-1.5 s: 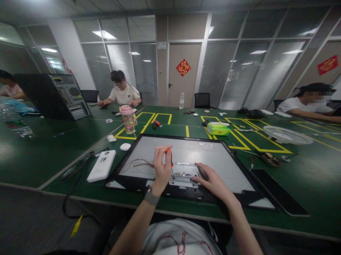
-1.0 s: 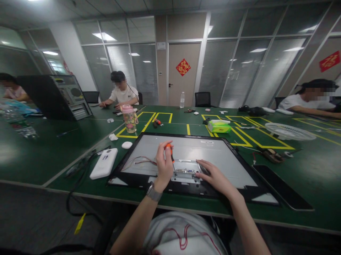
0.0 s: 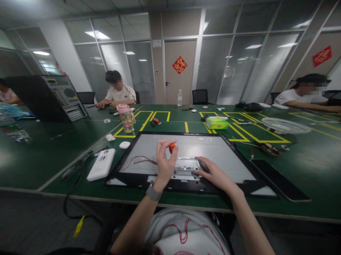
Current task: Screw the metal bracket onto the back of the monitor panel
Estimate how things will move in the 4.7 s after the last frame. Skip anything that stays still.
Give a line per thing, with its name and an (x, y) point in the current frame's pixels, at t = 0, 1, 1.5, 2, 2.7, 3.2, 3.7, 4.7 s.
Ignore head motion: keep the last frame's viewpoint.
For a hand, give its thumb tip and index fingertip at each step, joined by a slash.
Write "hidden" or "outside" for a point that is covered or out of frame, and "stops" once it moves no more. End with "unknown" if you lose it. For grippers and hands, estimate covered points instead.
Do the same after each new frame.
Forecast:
orange and black screwdriver: (173, 152) (173, 155) (173, 154) (172, 155) (171, 155) (171, 154) (168, 155) (167, 156)
left hand: (174, 146)/(176, 142) (171, 146)/(175, 140) (169, 146)/(174, 138) (169, 146)/(173, 138) (166, 142)/(169, 135) (167, 142)/(171, 136) (164, 142)/(167, 136) (167, 146)/(165, 142)

